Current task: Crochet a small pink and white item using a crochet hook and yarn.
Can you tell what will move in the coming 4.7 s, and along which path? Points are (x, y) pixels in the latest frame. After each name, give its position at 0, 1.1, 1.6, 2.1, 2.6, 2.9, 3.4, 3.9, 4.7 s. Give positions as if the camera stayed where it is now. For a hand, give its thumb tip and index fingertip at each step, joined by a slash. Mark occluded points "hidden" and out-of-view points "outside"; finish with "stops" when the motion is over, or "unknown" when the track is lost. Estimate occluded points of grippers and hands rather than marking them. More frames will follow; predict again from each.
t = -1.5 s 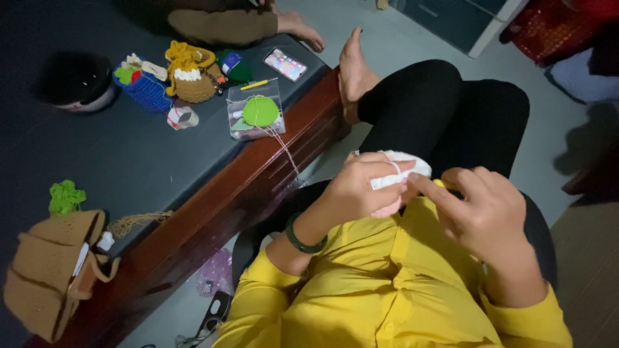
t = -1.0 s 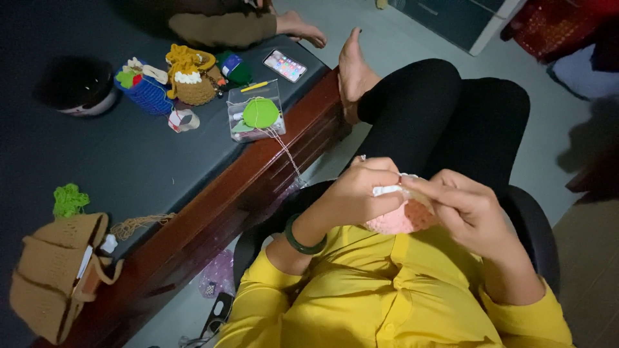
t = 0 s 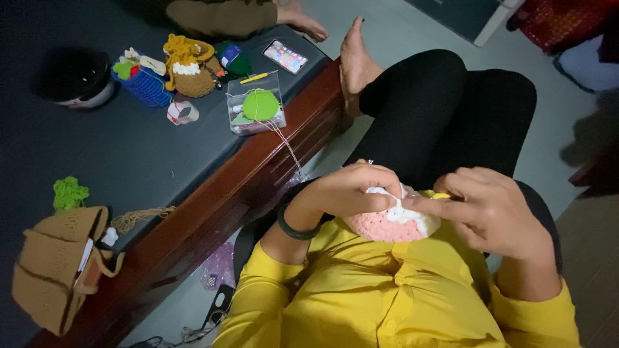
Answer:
pink and white crochet piece: (394, 218) (382, 152) (401, 187) (394, 169) (391, 154) (394, 212) (390, 213) (382, 158) (391, 227)
yellow-handled crochet hook: (435, 196) (436, 172) (428, 183) (425, 178) (426, 174) (429, 180) (425, 191) (417, 176) (427, 193)
left hand: (388, 200)/(395, 203) (400, 176)/(399, 171) (410, 193)/(384, 196) (408, 189)/(413, 181) (426, 175)/(427, 162) (395, 194)/(377, 192) (393, 203)/(388, 200) (407, 173)/(422, 151) (386, 208)/(375, 195)
right hand: (444, 200)/(405, 200) (458, 178)/(412, 164) (449, 192)/(418, 187) (434, 193)/(408, 176) (428, 177)/(427, 164) (436, 195)/(433, 182) (433, 198)/(417, 180) (423, 175)/(417, 159) (453, 196)/(435, 193)

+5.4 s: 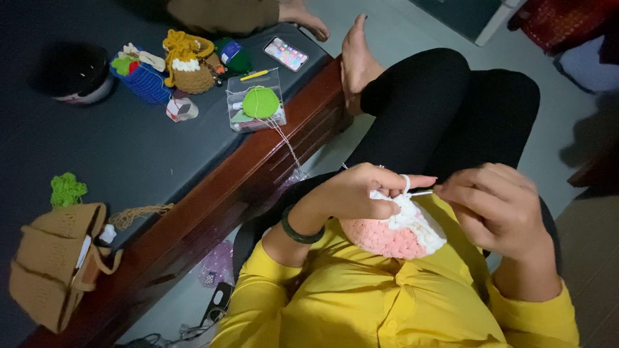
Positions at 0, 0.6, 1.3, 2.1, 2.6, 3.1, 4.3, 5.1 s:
pink and white crochet piece: (396, 228) (395, 229) (398, 221) (397, 218) (400, 206) (406, 198) (398, 207) (401, 212)
left hand: (388, 210)/(379, 198) (393, 208)/(431, 192) (396, 202)/(430, 186) (395, 203)/(395, 200) (397, 199)/(389, 190) (404, 192)/(395, 188) (403, 188)/(382, 193) (407, 191)/(381, 195)
right hand: (457, 196)/(441, 194) (460, 198)/(441, 195) (451, 192)/(440, 190) (450, 195)/(443, 194) (451, 194)/(444, 190) (449, 189)/(443, 186) (456, 195)/(432, 190) (445, 199)/(428, 190)

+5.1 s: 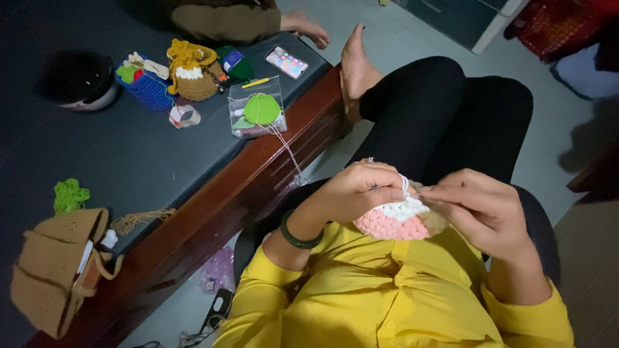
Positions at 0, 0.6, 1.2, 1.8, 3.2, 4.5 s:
pink and white crochet piece: (399, 215) (396, 207) (394, 200) (399, 185) (392, 204) (388, 204)
yellow-handled crochet hook: (424, 194) (429, 186) (428, 180) (441, 177) (445, 186) (441, 190)
left hand: (405, 194)/(379, 198) (406, 191)/(401, 194) (400, 184)/(395, 190) (398, 181)/(393, 186) (398, 169)/(395, 129) (398, 181)/(403, 176)
right hand: (442, 201)/(425, 193) (437, 189)/(416, 176) (436, 187)/(424, 172) (448, 184)/(437, 169) (410, 191)/(408, 188) (418, 195)/(426, 167)

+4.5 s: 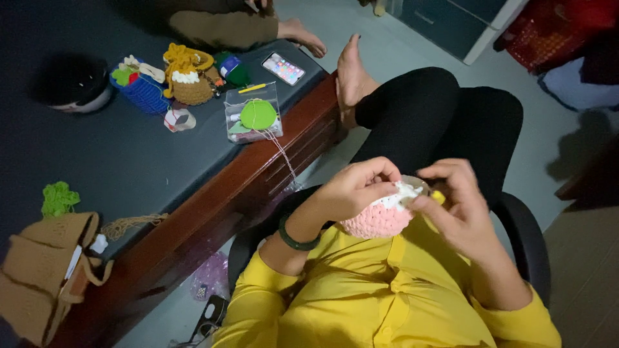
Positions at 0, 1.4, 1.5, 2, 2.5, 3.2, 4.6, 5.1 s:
pink and white crochet piece: (385, 210) (382, 219) (383, 220) (382, 220) (384, 216) (390, 225) (396, 199) (394, 192)
yellow-handled crochet hook: (436, 196) (425, 202) (424, 203) (423, 203) (426, 198) (437, 201) (427, 184) (416, 182)
left hand: (394, 187)/(400, 183) (401, 195)/(399, 201) (400, 195)/(401, 200) (400, 195)/(400, 202) (399, 184)/(404, 174) (401, 200)/(406, 214) (411, 192)/(429, 165) (400, 186)/(420, 166)
right hand: (414, 201)/(422, 174) (429, 214)/(426, 202) (429, 213)/(424, 203) (428, 213)/(427, 204) (408, 211)/(410, 209) (426, 215)/(414, 213) (435, 191)/(431, 178) (435, 196)/(417, 180)

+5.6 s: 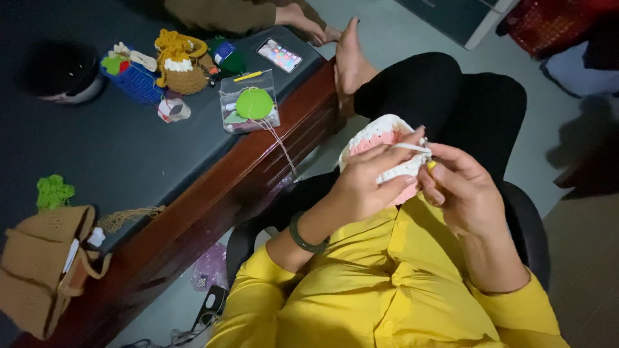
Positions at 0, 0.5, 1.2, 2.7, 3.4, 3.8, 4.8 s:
pink and white crochet piece: (383, 158) (380, 198) (381, 152) (382, 201) (385, 148) (376, 155) (383, 142)
yellow-handled crochet hook: (430, 164) (413, 183) (419, 169) (431, 188) (420, 172) (432, 182) (416, 166)
left hand: (417, 174)/(430, 139) (376, 188)/(374, 188) (417, 177)/(410, 135) (384, 197)/(380, 199) (404, 177)/(402, 175) (387, 181)/(383, 184) (417, 170)/(416, 161)
right hand: (434, 170)/(431, 145) (445, 182)/(410, 182) (423, 175)/(421, 157) (445, 183)/(400, 191) (423, 178)/(422, 160) (446, 179)/(405, 171) (420, 171)/(415, 153)

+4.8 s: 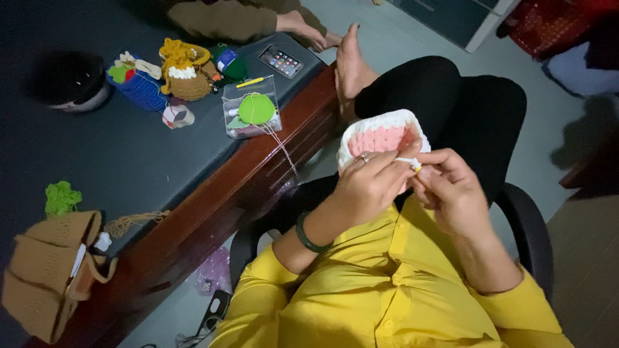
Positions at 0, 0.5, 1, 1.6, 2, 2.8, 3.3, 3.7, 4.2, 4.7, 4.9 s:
pink and white crochet piece: (383, 145) (393, 202) (393, 206) (391, 184) (385, 205) (393, 202) (392, 171) (394, 179) (381, 179) (381, 180) (380, 153)
yellow-handled crochet hook: (417, 168) (427, 178) (420, 182) (418, 175) (418, 182) (414, 182) (427, 166) (430, 170) (431, 186) (426, 191) (418, 175)
left hand: (417, 172)/(417, 163) (389, 193)/(380, 186) (388, 192)/(409, 185) (402, 181)/(396, 174) (396, 200)/(380, 196) (387, 188)/(404, 175) (402, 178)/(411, 154) (388, 174)/(403, 170) (369, 177)/(396, 183) (375, 179)/(412, 173) (400, 178)/(409, 168)
right hand: (421, 174)/(416, 155) (450, 181)/(434, 181) (431, 195)/(405, 179) (421, 179)/(419, 170) (441, 188)/(424, 183) (430, 191)/(403, 178) (430, 171)/(426, 145) (443, 185)/(432, 166) (453, 187)/(410, 184) (436, 189)/(406, 186) (419, 177)/(409, 161)

